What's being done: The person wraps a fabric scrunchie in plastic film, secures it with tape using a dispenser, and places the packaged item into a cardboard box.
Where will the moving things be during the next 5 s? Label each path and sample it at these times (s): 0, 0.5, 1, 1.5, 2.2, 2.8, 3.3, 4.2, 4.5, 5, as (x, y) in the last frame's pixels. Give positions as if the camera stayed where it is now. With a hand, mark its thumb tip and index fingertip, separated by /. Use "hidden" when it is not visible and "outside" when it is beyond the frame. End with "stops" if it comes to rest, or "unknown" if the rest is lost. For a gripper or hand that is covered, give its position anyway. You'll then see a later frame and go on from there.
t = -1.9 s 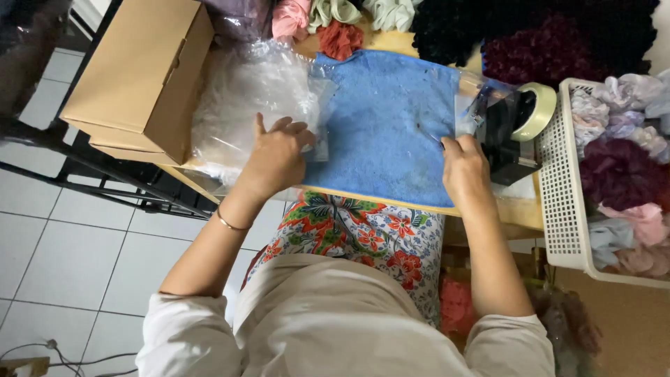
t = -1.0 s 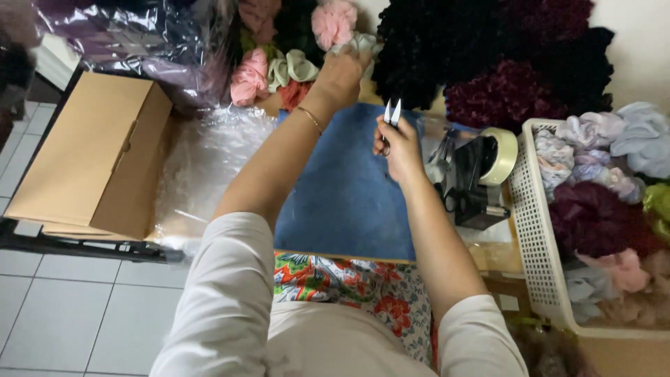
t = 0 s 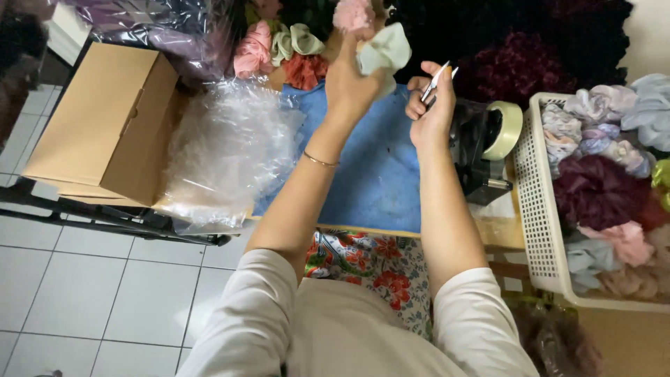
pale green fabric scrunchie: (385, 54) (390, 91) (378, 84) (380, 82) (377, 81) (377, 80) (371, 86) (375, 88) (373, 85) (374, 91)
small thread snips: (437, 82) (421, 90) hidden hidden hidden hidden hidden hidden hidden hidden
left hand: (377, 74)/(372, 41) (387, 104)/(383, 65) (373, 101)/(372, 74) (373, 107)/(385, 68) (370, 113)/(383, 68) (378, 107)/(371, 66) (365, 84)/(366, 85) (370, 98)/(374, 85) (371, 96)/(362, 80) (367, 88)/(369, 81)
right hand: (448, 71)/(424, 67) (401, 87)/(401, 86) (392, 101)/(377, 85) (392, 97)/(383, 87) (389, 95)/(385, 83) (391, 98)/(383, 90) (388, 101)/(377, 95) (418, 88)/(407, 78) (397, 95)/(387, 96) (387, 103)/(377, 97)

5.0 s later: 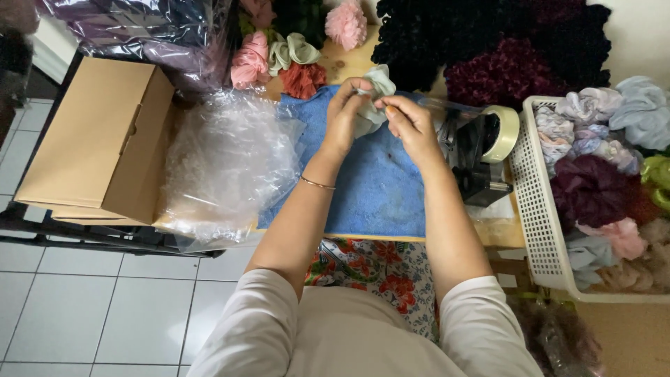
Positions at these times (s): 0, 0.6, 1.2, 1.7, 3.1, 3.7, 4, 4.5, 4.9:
left hand: (366, 93)/(368, 87) (375, 109)/(373, 85) (376, 112)/(375, 106) (366, 92)/(366, 88) (372, 96)/(372, 85) (380, 104)/(379, 86) (375, 108)/(372, 79) (376, 109)/(378, 94) (376, 113)/(376, 96)
right hand: (388, 108)/(377, 102) (385, 105)/(380, 98) (418, 90)/(406, 82) (395, 104)/(384, 100) (396, 102)/(388, 94) (392, 103)/(386, 91) (415, 93)/(406, 82) (408, 94)/(399, 84) (390, 101)/(389, 86)

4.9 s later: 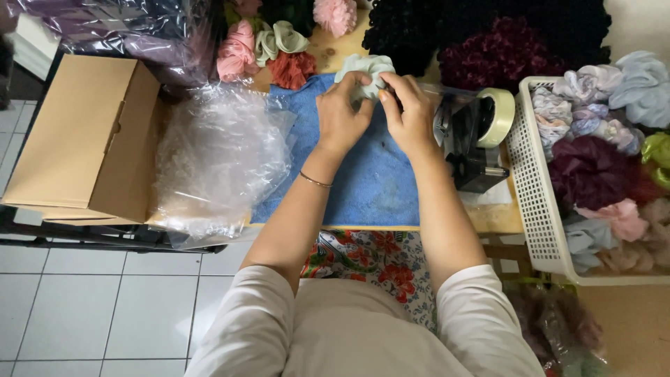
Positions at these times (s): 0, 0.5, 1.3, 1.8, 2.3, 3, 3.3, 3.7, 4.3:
left hand: (369, 102)/(368, 85) (365, 102)/(366, 77) (368, 94)/(361, 79) (368, 101)/(362, 53) (370, 97)/(364, 55) (370, 103)/(370, 64) (365, 95)/(360, 63) (366, 82)/(359, 65) (375, 98)/(364, 64)
right hand: (381, 89)/(380, 74) (417, 76)/(407, 66) (387, 92)/(379, 89) (398, 88)/(393, 74) (385, 99)/(379, 86) (385, 93)/(378, 86) (417, 77)/(407, 66) (384, 100)/(374, 91) (402, 85)/(397, 73)

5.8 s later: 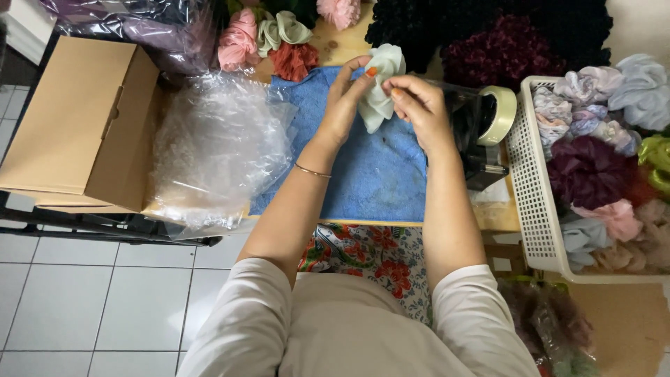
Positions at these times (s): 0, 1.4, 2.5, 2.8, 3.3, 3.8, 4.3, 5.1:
pale green fabric scrunchie: (381, 83) (382, 82) (375, 70) (378, 77) (377, 75) (376, 75) (381, 80) (379, 83)
left hand: (372, 73)/(373, 62) (378, 80)/(376, 62) (381, 98)/(379, 70) (375, 90)/(370, 75) (373, 90)/(371, 79) (367, 96)/(372, 75) (376, 97)/(377, 73) (370, 80)/(379, 81)
right hand: (394, 91)/(384, 85) (395, 89)/(387, 81) (396, 81)/(391, 75) (402, 81)/(394, 74) (403, 82)/(395, 73) (401, 81)/(392, 74) (399, 87)/(389, 80) (396, 89)/(386, 85)

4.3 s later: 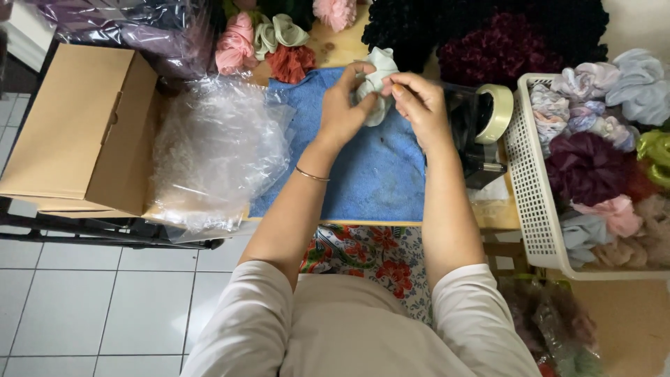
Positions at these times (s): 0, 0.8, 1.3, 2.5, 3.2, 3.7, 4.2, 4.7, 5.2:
pale green fabric scrunchie: (377, 81) (375, 84) (376, 82) (382, 89) (367, 76) (375, 81) (370, 77) (366, 78) (362, 67)
left hand: (373, 98)/(373, 73) (366, 80)/(375, 81) (370, 98)/(376, 76) (391, 116)/(385, 45) (366, 97)/(358, 40) (373, 104)/(387, 67) (368, 106)/(370, 51) (362, 81)/(368, 60) (371, 101)/(376, 58)
right hand: (395, 87)/(385, 80) (392, 89)/(382, 85) (395, 87)/(384, 81) (389, 93)/(395, 97) (395, 96)/(384, 92) (402, 87)/(393, 74) (393, 92)/(385, 86) (384, 105)/(373, 95) (381, 99)/(374, 89)

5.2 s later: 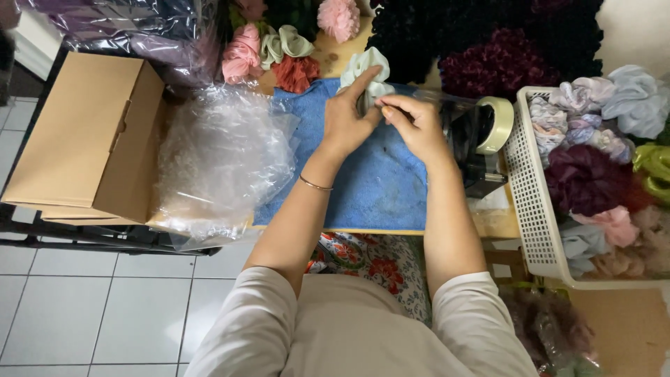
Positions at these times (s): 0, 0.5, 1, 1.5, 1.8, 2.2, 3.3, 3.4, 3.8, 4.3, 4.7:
pale green fabric scrunchie: (367, 76) (366, 76) (374, 84) (375, 84) (373, 85) (373, 85) (376, 91) (377, 87) (374, 91) stops
left hand: (375, 110)/(381, 69) (376, 110)/(379, 68) (374, 117)/(383, 72) (368, 111)/(384, 76) (373, 113)/(384, 80) (372, 113)/(383, 76) (371, 117)/(379, 77) (372, 114)/(376, 74) (372, 116)/(370, 63) (370, 92)/(368, 74) (371, 96)/(368, 83)
right hand: (385, 108)/(378, 98) (378, 110)/(374, 95) (400, 94)/(390, 89) (384, 103)/(382, 89) (378, 101)/(376, 93) (379, 99)/(375, 94) (391, 96)/(390, 86) (382, 99)/(382, 87) (387, 96)/(385, 83) (389, 99)/(382, 95) (410, 89)/(398, 81)

